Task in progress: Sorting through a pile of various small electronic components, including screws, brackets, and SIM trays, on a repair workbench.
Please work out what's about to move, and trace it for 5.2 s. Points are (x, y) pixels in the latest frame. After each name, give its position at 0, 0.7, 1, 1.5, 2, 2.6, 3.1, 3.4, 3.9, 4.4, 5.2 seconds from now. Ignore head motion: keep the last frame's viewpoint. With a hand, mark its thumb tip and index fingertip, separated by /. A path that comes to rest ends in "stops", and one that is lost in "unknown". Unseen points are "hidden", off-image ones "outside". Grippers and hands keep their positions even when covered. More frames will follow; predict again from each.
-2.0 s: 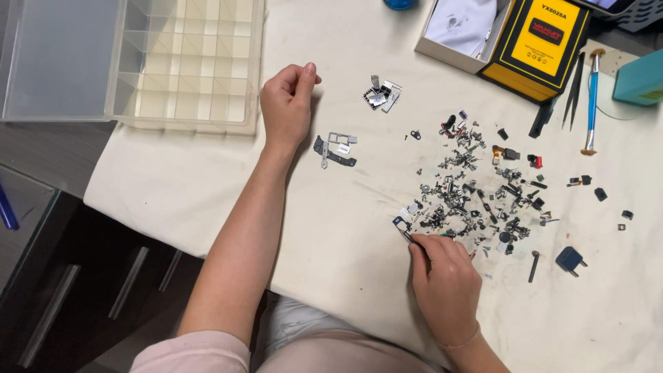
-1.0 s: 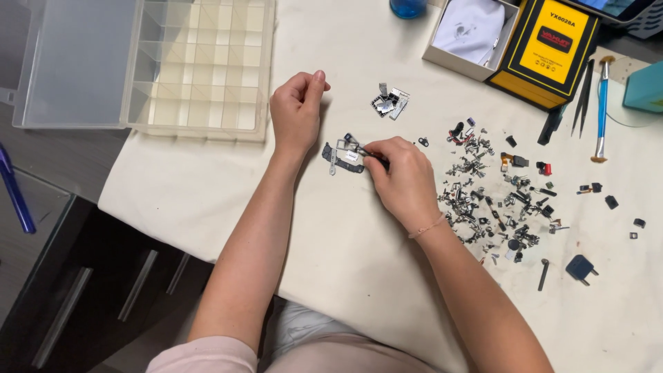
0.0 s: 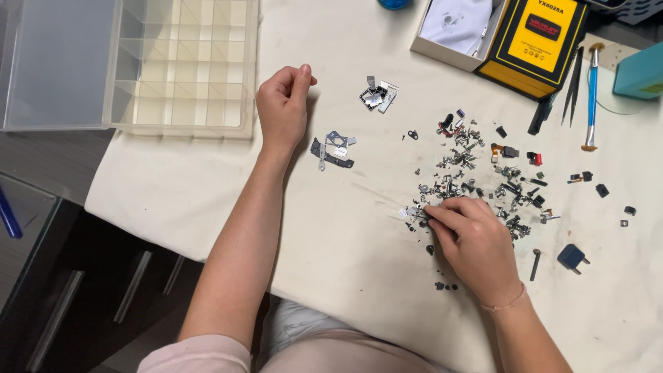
black curved tweezers: (436, 219) (433, 217) (434, 218) (430, 208) (392, 162) (380, 151) (427, 212) (423, 221) (418, 225) (418, 223) (420, 230)
small silver metal plate: hidden (414, 214) (415, 212) (408, 204) (369, 156) (351, 146) stops
right hand: (433, 221)/(427, 210) (435, 215)/(428, 214) (435, 215)/(430, 215) (430, 206)/(423, 205) (387, 166)/(384, 155) (379, 155)/(373, 146) (427, 219)/(422, 207) (424, 224)/(421, 212) (423, 221)/(419, 214) (422, 220)/(417, 218) (417, 228)/(418, 217)

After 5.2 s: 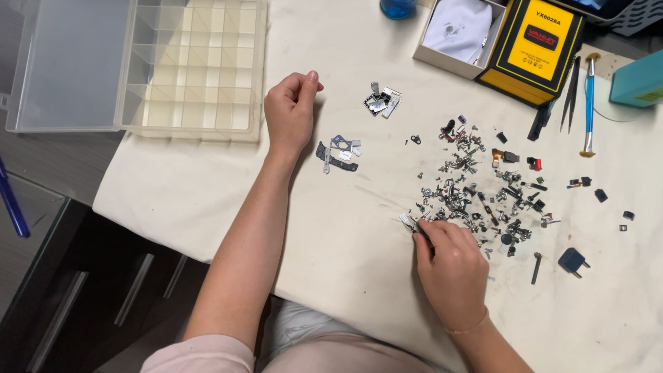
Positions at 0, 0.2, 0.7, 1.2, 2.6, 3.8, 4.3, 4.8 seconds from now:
black curved tweezers: (424, 235) (421, 234) (425, 238) (394, 185) (621, 39) (547, 193) (539, 212) (566, 243)
small whitish square plate: (406, 220) (406, 221) (404, 221) (366, 171) hidden (334, 171) stops
right hand: (420, 233)/(421, 222) (420, 233)/(420, 224) (419, 235)/(416, 229) (386, 185)/(383, 178) (619, 42)/outside (540, 192)/(544, 175) (529, 212)/(529, 201) (550, 241)/(541, 229)

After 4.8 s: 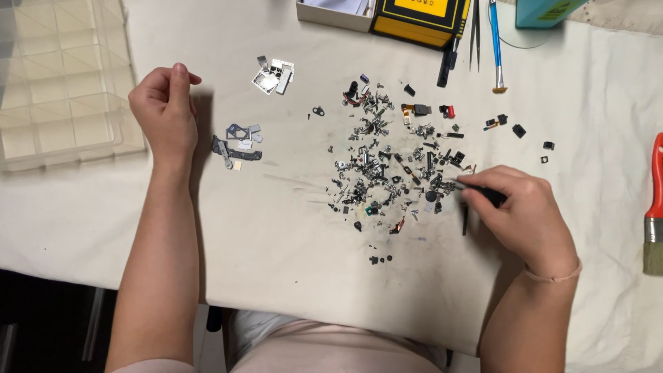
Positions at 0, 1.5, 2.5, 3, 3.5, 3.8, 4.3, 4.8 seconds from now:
black curved tweezers: (481, 191) (465, 206) (304, 142) (445, 167) (469, 169) (462, 171) (462, 171) (448, 169)
small gray metal strip: (429, 206) (426, 212) (240, 149) stops
right hand: (466, 192)/(457, 181) (452, 209)/(442, 208) (294, 146)/(287, 136) (456, 165)/(441, 152) (468, 171)/(477, 153) (461, 177)/(469, 162) (462, 177)/(469, 163) (440, 180)/(458, 152)

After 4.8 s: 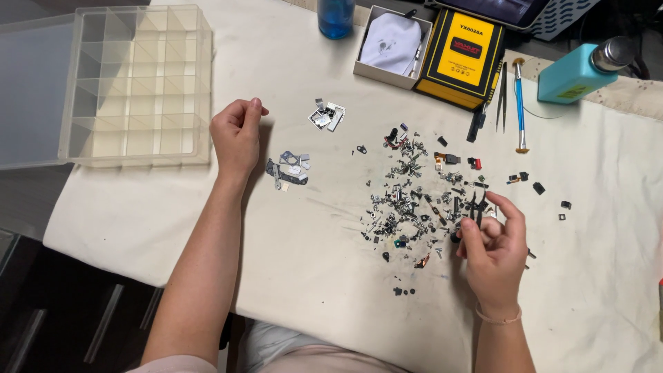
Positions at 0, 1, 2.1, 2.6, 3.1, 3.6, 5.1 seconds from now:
black curved tweezers: (478, 212) (481, 206) (436, 221) (425, 225) (426, 243) (440, 247) (382, 159)
right hand: (469, 222)/(487, 198) (482, 210)/(477, 196) (436, 221)/(427, 208) (425, 227)/(415, 216) (429, 248)/(416, 239) (441, 251)/(427, 243) (389, 160)/(382, 158)

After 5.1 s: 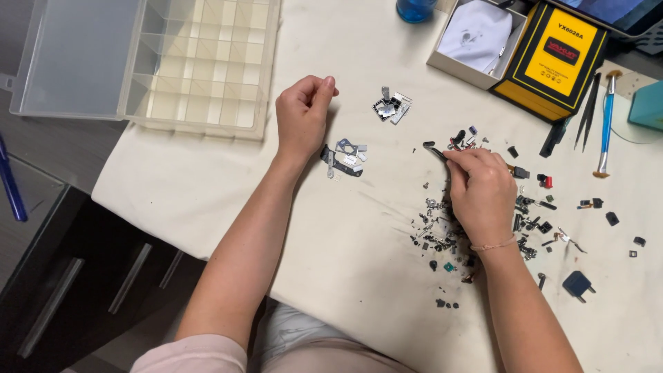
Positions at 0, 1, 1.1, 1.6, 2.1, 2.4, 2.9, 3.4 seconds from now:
black curved tweezers: (445, 159) (566, 185) (601, 222) (589, 245) (584, 227) (555, 218) (560, 272) (569, 285)
small black oval camera lens frame: (429, 144) (436, 128) stops
right hand: (453, 161)/(445, 157) (567, 187)/(567, 168) (605, 229)/(606, 212) (583, 244)/(582, 227) (580, 224)/(578, 210) (553, 218)/(552, 203) (551, 272)/(536, 259) (566, 287)/(557, 271)

